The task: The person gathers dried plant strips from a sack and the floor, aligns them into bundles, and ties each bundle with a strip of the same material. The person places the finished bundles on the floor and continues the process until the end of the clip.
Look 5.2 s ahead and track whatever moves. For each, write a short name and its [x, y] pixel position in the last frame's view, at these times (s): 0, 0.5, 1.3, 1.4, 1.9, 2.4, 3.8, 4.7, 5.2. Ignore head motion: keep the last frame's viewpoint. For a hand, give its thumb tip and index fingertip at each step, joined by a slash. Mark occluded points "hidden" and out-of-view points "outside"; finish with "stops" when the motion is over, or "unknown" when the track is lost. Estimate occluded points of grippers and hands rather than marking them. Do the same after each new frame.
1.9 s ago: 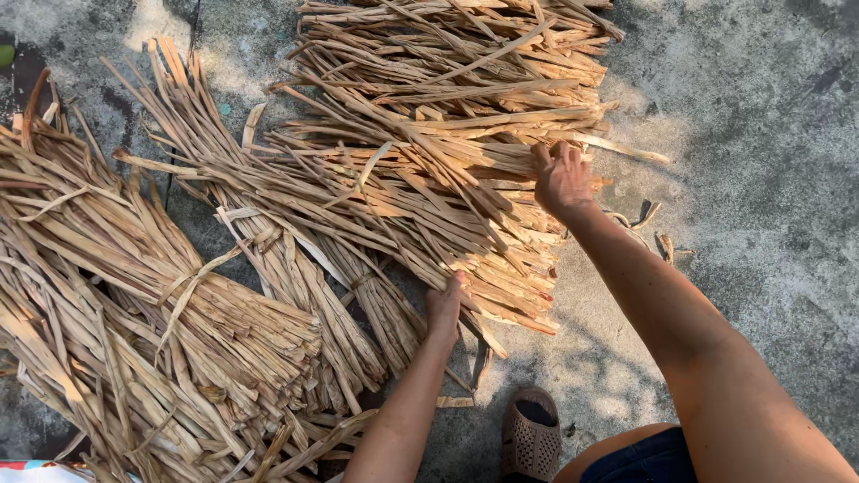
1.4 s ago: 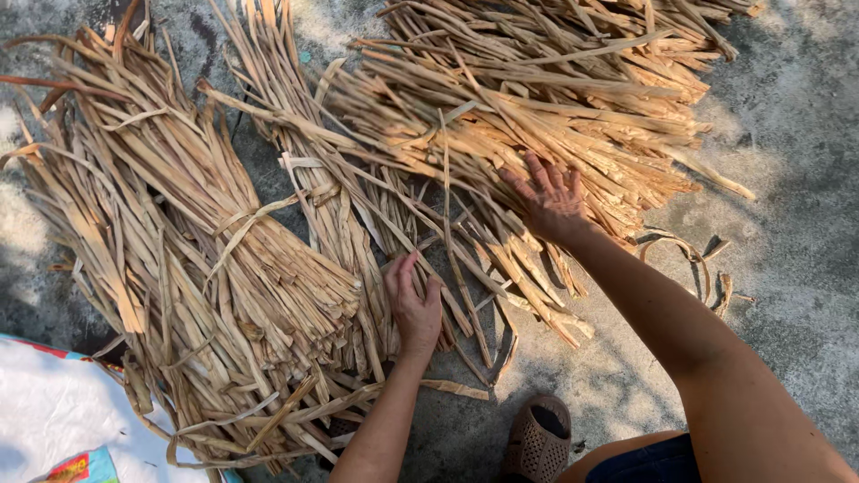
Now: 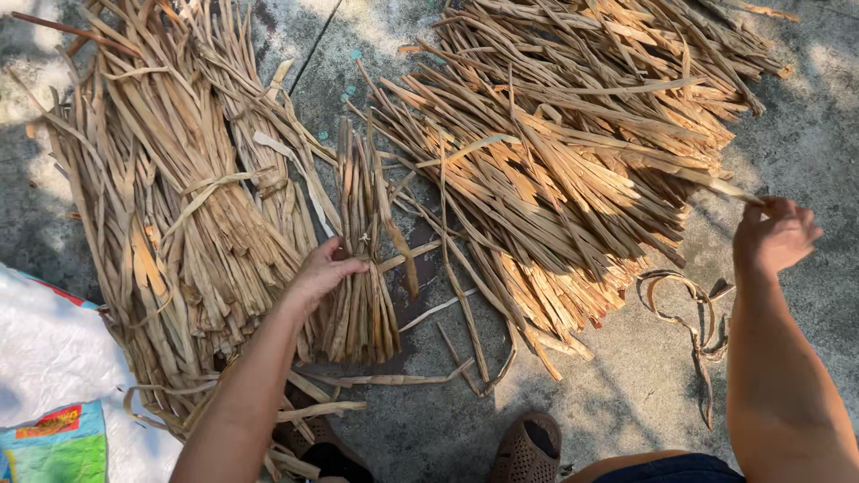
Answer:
short tied bundle of dried stalks: [360, 255] [294, 177] [245, 229] [267, 236] [187, 84] [105, 46] stops
large bundle of dried stalks: [195, 181] [195, 181] [195, 181] [195, 181] [195, 181] [221, 174] [343, 203] [293, 210] [302, 214]
single dried stalk: [711, 184] outside hidden hidden hidden hidden hidden hidden hidden
left hand: [365, 268]/[339, 238] [328, 181]/[324, 151] [336, 209]/[324, 194] [349, 224]/[338, 208] [328, 121]/[331, 112] [248, 172]/[181, 160] [328, 278]/[328, 186] [296, 237]/[345, 193] [290, 227]/[357, 218]
right hand: [762, 196]/[761, 196] outside [306, 309]/[350, 241] [324, 305]/[361, 258] [404, 253]/[421, 232] [396, 286]/[394, 279] [368, 279]/[401, 212] [373, 257]/[386, 240] [360, 275]/[368, 243]

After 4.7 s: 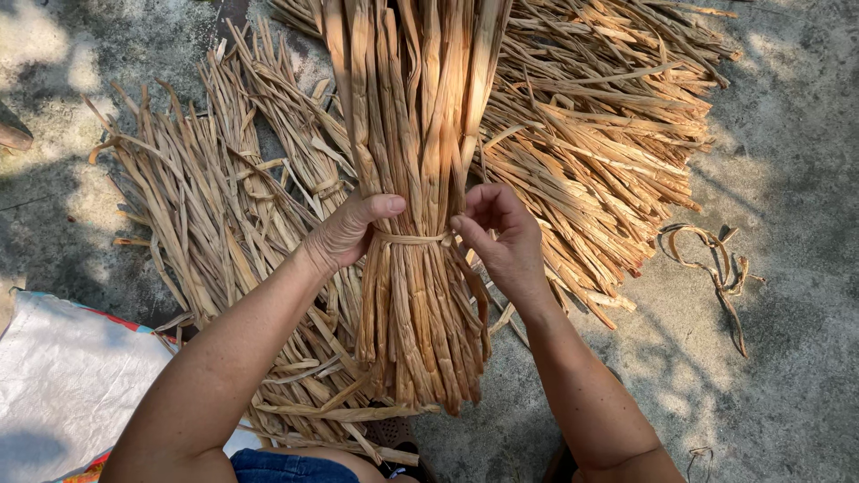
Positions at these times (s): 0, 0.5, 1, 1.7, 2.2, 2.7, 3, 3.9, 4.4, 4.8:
large bundle of dried stalks: [416, 168] [417, 175] [427, 181] [433, 183] [423, 161] [408, 170] [411, 171] [402, 165] stops
left hand: [397, 205]/[415, 176] [390, 198]/[424, 198] [398, 222]/[420, 200] [401, 223]/[425, 200] [424, 223]/[433, 182] [404, 203]/[405, 163] [406, 207]/[406, 164] [397, 188]/[389, 161] [392, 182]/[387, 163] [399, 189]/[394, 167]
right hand: [463, 217]/[468, 204] [469, 221]/[466, 198] [564, 158]/[567, 152] [534, 185]/[543, 185] [446, 219]/[437, 200] [438, 238]/[441, 228] [448, 224]/[459, 223] [435, 251]/[439, 240] [442, 242]/[441, 236] [443, 247]/[448, 242]

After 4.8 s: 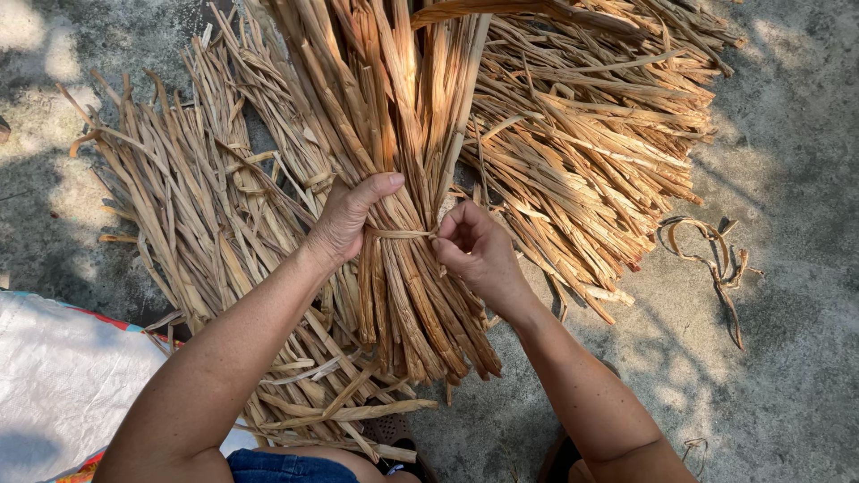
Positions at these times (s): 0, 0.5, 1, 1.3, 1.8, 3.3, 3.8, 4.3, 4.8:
large bundle of dried stalks: [396, 154] [400, 154] [397, 156] [408, 155] [420, 149] [454, 177] [459, 209] [454, 229] [468, 210]
left hand: [395, 184]/[389, 160] [390, 184]/[390, 161] [397, 182]/[394, 161] [394, 179]/[395, 154] [397, 182]/[405, 175] [445, 241]/[426, 222] [441, 264]/[434, 266] [473, 306]/[458, 311] [521, 272]/[519, 278]
right hand: [440, 243]/[445, 237] [464, 216]/[440, 230] [443, 264]/[440, 262] [464, 241]/[461, 246] [452, 267]/[444, 267] [487, 206]/[492, 176] [507, 224]/[497, 209] [512, 251]/[522, 227] [522, 250]/[522, 203]

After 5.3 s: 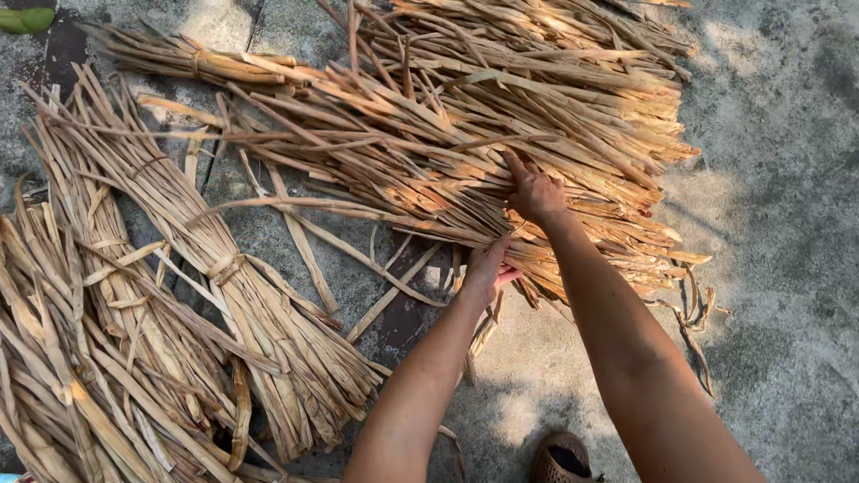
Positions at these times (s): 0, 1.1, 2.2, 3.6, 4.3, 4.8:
large bundle of dried stalks: [429, 181] outside stops
slim bundle of dried stalks: [221, 268] [221, 268] [222, 267] [238, 266] [350, 289] [335, 310]
loose bunch of long pale stalks: [87, 369] [87, 369] [100, 401] outside stops
left hand: [514, 226]/[516, 227] [311, 349]/[303, 327] [157, 368]/[35, 367] [265, 254]/[250, 241] [328, 324]/[371, 262] [320, 326]/[385, 275]
right hand: [508, 202]/[503, 146] [515, 205]/[527, 189] [336, 359]/[344, 318] [317, 470]/[332, 409] [382, 340]/[389, 311] [361, 365]/[367, 343]

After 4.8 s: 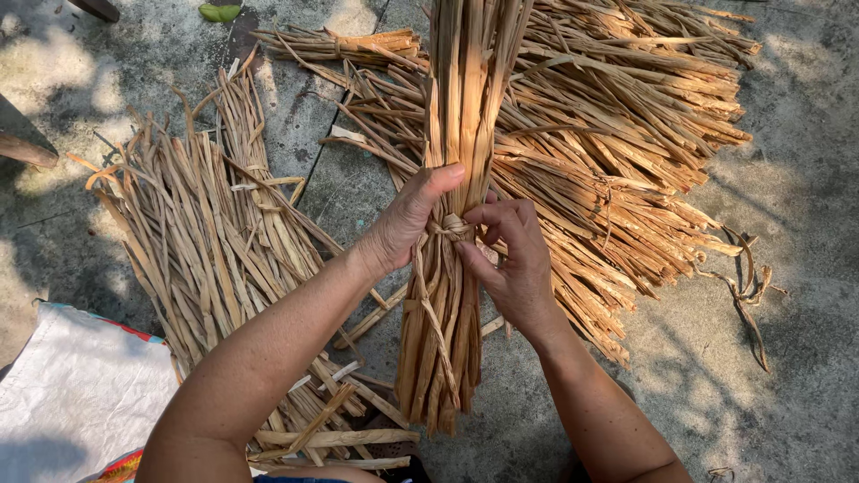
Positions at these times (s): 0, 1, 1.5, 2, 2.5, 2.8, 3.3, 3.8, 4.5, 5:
slim bundle of dried stalks: [454, 188] [439, 191] [427, 196] [408, 196] [391, 194] [406, 204] [395, 193] [369, 176] [262, 152] [409, 187]
left hand: [456, 174]/[487, 176] [450, 194]/[445, 168] [459, 202]/[444, 179] [428, 204]/[437, 182] [420, 191]/[414, 178] [434, 204]/[429, 198] [426, 190]/[414, 172] [397, 172]/[393, 158] [270, 118]/[260, 110] [408, 169]/[425, 175]
right hand: [460, 244]/[471, 220] [483, 224]/[485, 209] [468, 227]/[477, 214] [468, 248]/[459, 196] [456, 252]/[453, 266] [467, 269]/[480, 290] [440, 255]/[442, 246] [463, 232]/[465, 227] outside/[396, 478] [432, 480]/[401, 422]

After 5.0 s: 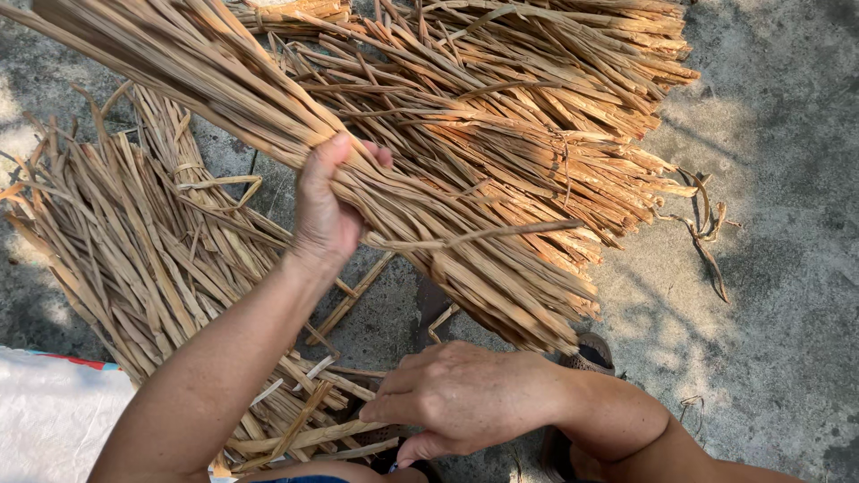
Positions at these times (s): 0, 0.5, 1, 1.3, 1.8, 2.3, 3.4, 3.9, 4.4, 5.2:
slim bundle of dried stalks: [342, 168] [422, 244] [430, 248] [414, 261] [397, 253] stops
loose bunch of long pale stalks: [134, 255] [134, 255] [134, 255] [134, 255] [134, 255] [134, 255] [171, 257] [277, 268] [193, 414] [370, 387]
left hand: [343, 147]/[365, 151] [408, 269]/[400, 268] [400, 322]/[438, 299] [391, 346]/[419, 329] [293, 354]/[294, 329] [139, 370]/[78, 370] [296, 329]/[237, 304] [333, 333]/[332, 296] [300, 419]/[293, 346] [358, 362]/[344, 312]
right hand: [409, 468]/[372, 414] [494, 231]/[491, 214] [481, 241]/[473, 206] [488, 198]/[485, 162] [473, 154]/[490, 123] [468, 162]/[490, 124] [295, 283]/[314, 272] [355, 324]/[374, 302] [334, 415]/[338, 294] [397, 394]/[384, 298]

